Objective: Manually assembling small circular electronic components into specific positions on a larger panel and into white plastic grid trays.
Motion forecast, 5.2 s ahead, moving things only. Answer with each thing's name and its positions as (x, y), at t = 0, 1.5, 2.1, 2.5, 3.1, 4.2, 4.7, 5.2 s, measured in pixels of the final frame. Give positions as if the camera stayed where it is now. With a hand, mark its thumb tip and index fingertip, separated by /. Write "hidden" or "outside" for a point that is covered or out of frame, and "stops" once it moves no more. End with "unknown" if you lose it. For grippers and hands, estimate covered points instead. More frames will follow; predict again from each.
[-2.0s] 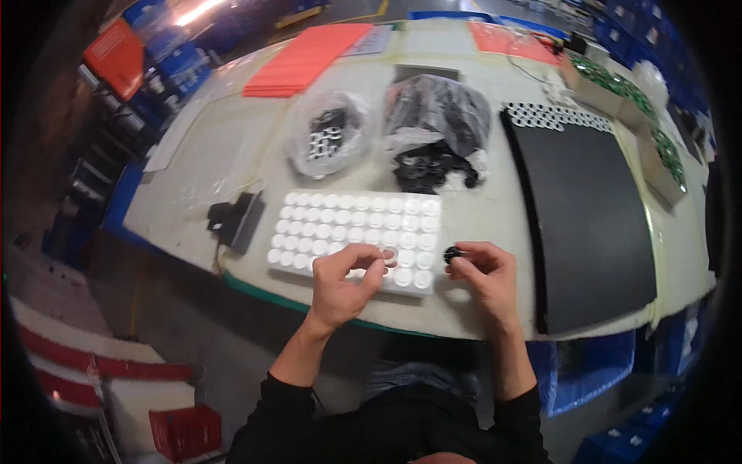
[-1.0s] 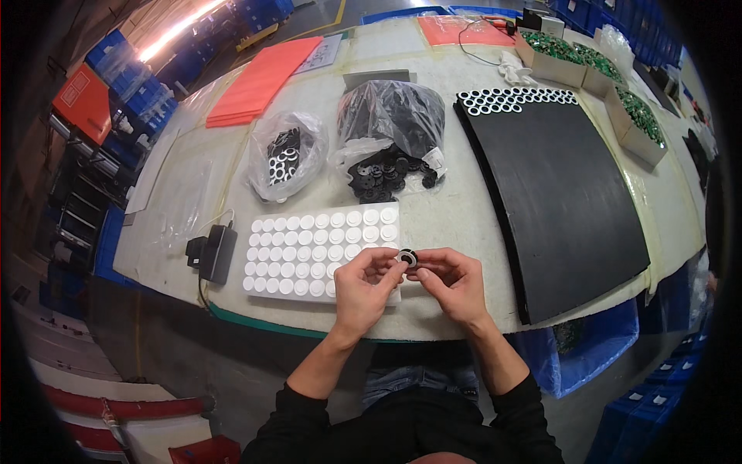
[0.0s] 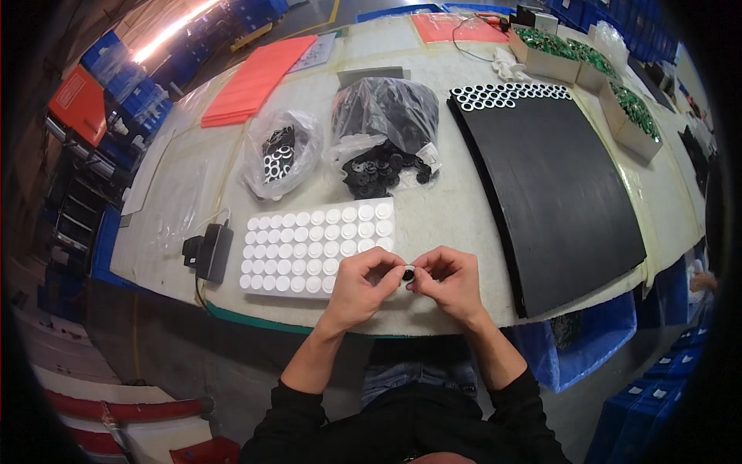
black round plastic disc: (408, 275) (415, 270) (433, 257) (539, 148) (537, 140) hidden hidden hidden
white ring: (408, 275) (415, 270) (431, 257) (538, 148) (536, 140) hidden hidden hidden
black round plastic disc: hidden hidden hidden hidden hidden hidden (428, 174) (415, 206)
left hand: (401, 272)/(403, 269) (413, 266)/(411, 265) (418, 257)/(425, 249) (473, 321)/(478, 297) (468, 319)/(475, 294) (467, 324)/(474, 305) (382, 324)/(381, 319) (282, 268)/(278, 256)
right hand: (412, 272)/(412, 267) (418, 274)/(418, 263) (440, 273)/(439, 258) (538, 156)/(540, 148) (539, 141)/(540, 133) (534, 104)/(534, 100) (437, 185)/(440, 177) (422, 210)/(423, 208)

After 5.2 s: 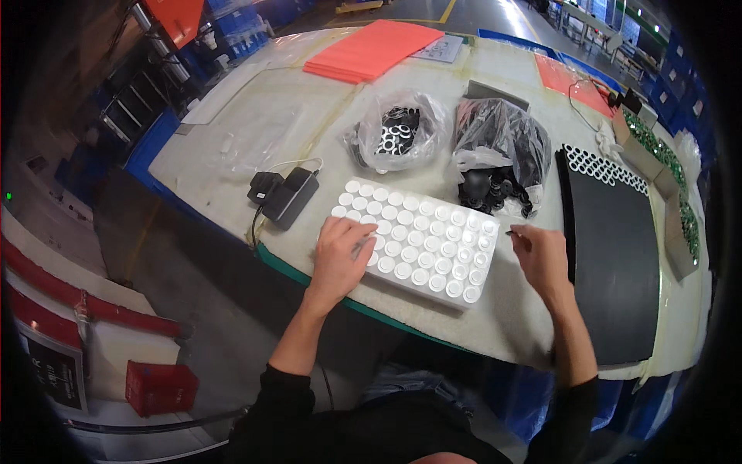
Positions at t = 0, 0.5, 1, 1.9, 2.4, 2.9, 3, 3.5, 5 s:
black round plastic disc: (510, 233) (495, 272) (496, 272) (500, 266) (484, 275) (488, 275) (488, 276) (490, 280) (487, 291)
white ring: hidden hidden hidden (398, 211) (478, 279) (488, 277) (487, 277) (490, 280) (487, 291)
left hand: (370, 240)/(372, 228) (406, 224)/(402, 215) (403, 223)/(399, 220) (391, 209)/(389, 204) (471, 278)/(470, 268) (480, 274)/(480, 269) (482, 271)/(483, 266) (485, 276)/(483, 269) (485, 284)/(493, 280)
right hand: (516, 240)/(516, 239) (501, 271)/(501, 268) (501, 273)/(500, 270) (503, 271)/(504, 262) (495, 279)/(490, 274) (498, 282)/(491, 276) (497, 283)/(491, 276) (498, 283)/(492, 277) (496, 282)/(489, 292)

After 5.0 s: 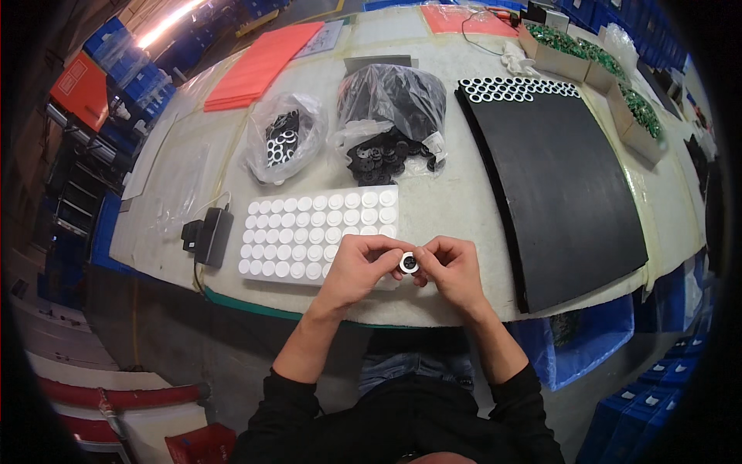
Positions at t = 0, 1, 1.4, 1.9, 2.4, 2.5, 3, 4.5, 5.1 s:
black round plastic disc: (409, 262) (556, 121) (541, 104) hidden hidden hidden hidden hidden hidden
white ring: (409, 262) (555, 121) (541, 104) hidden hidden hidden hidden hidden hidden
black round plastic disc: hidden hidden hidden hidden hidden hidden (419, 200) (419, 229) (421, 225)
left hand: (402, 256)/(412, 248) (471, 310)/(475, 291) (470, 313)/(476, 290) (471, 311)/(476, 291) (420, 311)/(421, 303) (371, 301)/(368, 295) (290, 225)/(288, 215) (308, 204)/(304, 202) (334, 225)/(333, 218)
right hand: (415, 250)/(415, 261) (553, 125)/(555, 122) (540, 107)/(540, 105) (545, 103)/(545, 89) (443, 168)/(449, 166) (449, 165)/(453, 162) (431, 207)/(430, 197) (425, 227)/(422, 219) (426, 227)/(424, 219)

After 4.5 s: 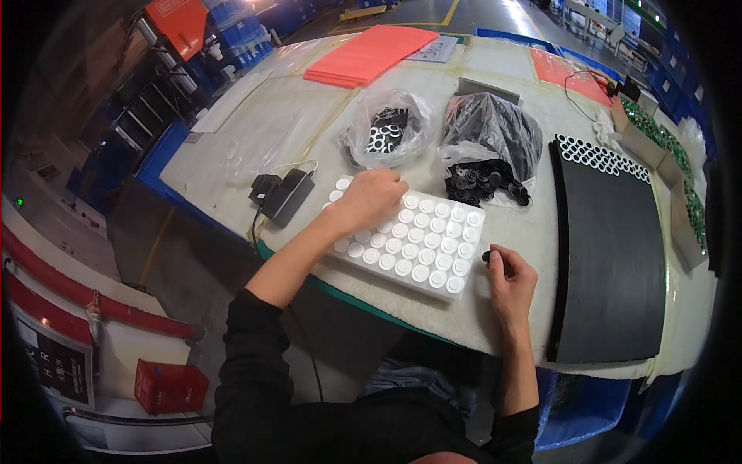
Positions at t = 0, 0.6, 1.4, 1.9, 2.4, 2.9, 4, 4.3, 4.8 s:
black round plastic disc: (488, 256) (493, 253) (475, 268) (472, 271) (469, 279) (462, 291) (589, 224) (630, 188) (625, 180)
white ring: hidden (430, 226) (474, 271) (471, 273) (469, 279) (462, 291) (588, 223) (629, 187) (625, 180)
left hand: (396, 198)/(393, 195) (424, 226)/(425, 219) (467, 271)/(464, 265) (467, 272)/(466, 261) (460, 276)/(464, 271) (456, 284)/(466, 280) (486, 307)/(493, 289) (468, 318)/(473, 312) (470, 319)/(476, 311)
right hand: (494, 256)/(493, 248) (498, 257)/(497, 249) (485, 274)/(480, 268) (481, 277)/(476, 270) (478, 279)/(475, 277) (467, 292)/(468, 292) (590, 229)/(594, 224) (625, 187)/(630, 185) (622, 182)/(625, 178)

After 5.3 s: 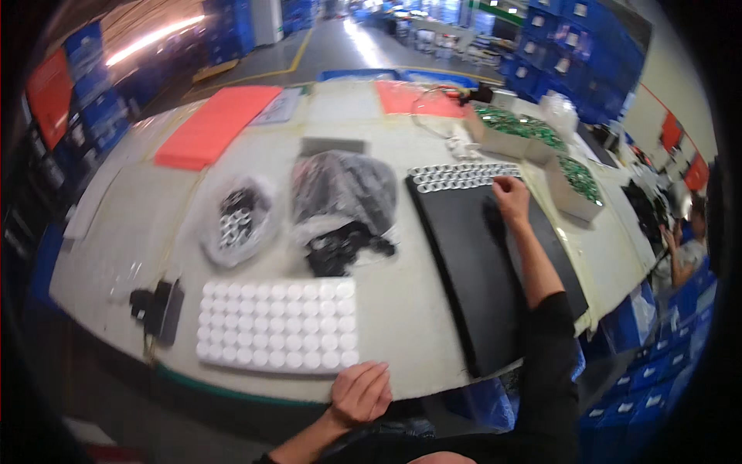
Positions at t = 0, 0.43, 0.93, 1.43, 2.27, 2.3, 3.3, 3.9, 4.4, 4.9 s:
black round plastic disc: hidden hidden (369, 249) (381, 287) (378, 292) (378, 292) (351, 315) (346, 321) stops
left hand: (381, 379)/(384, 371) (368, 386)/(372, 381) (225, 352)/(219, 342) (251, 360)/(244, 350) (244, 365)/(243, 355) (243, 365)/(242, 355) (335, 329)/(336, 322) (336, 322)/(334, 317) stops
right hand: (495, 184)/(496, 179) (389, 242)/(391, 242) (367, 257)/(379, 256) (379, 287)/(381, 295) (377, 294)/(378, 297) (376, 294)/(377, 297) (362, 316)/(357, 313) (358, 320)/(351, 318) stops

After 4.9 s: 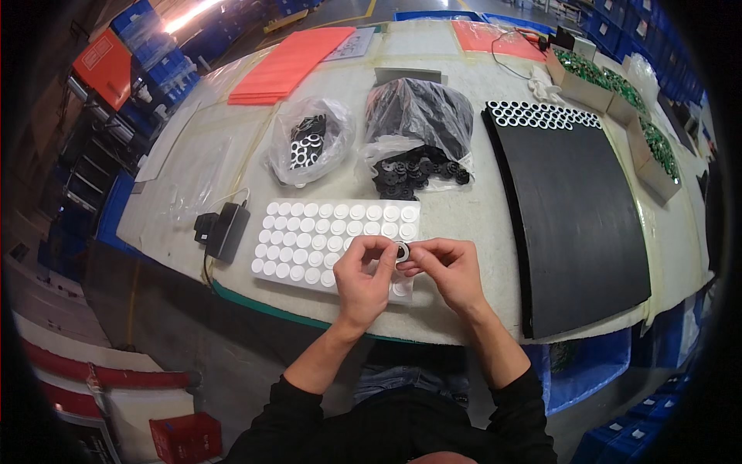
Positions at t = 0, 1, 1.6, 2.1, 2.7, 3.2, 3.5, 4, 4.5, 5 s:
black round plastic disc: (401, 251) (410, 260) (412, 263) (506, 222) (580, 137) hidden hidden hidden hidden hidden
white ring: (401, 252) (410, 260) (411, 262) (504, 222) (580, 137) hidden hidden hidden hidden hidden
black round plastic disc: hidden hidden hidden hidden hidden hidden hidden hidden (431, 168) (438, 190)
left hand: (394, 248)/(389, 242) (401, 266)/(401, 251) (404, 262)/(403, 245) (464, 309)/(464, 286) (469, 328)/(474, 312) (470, 331)/(475, 316) (465, 335)/(471, 327) (288, 279)/(277, 270) (292, 249)/(288, 238) (308, 261)/(304, 251)
right hand: (412, 253)/(405, 250) (415, 257)/(415, 258) (418, 275)/(421, 263) (512, 235)/(516, 222) (580, 139)/(583, 136) (585, 137)/(584, 126) (503, 174)/(499, 169) (444, 171)/(439, 164) (435, 173)/(436, 164) (440, 196)/(442, 193)

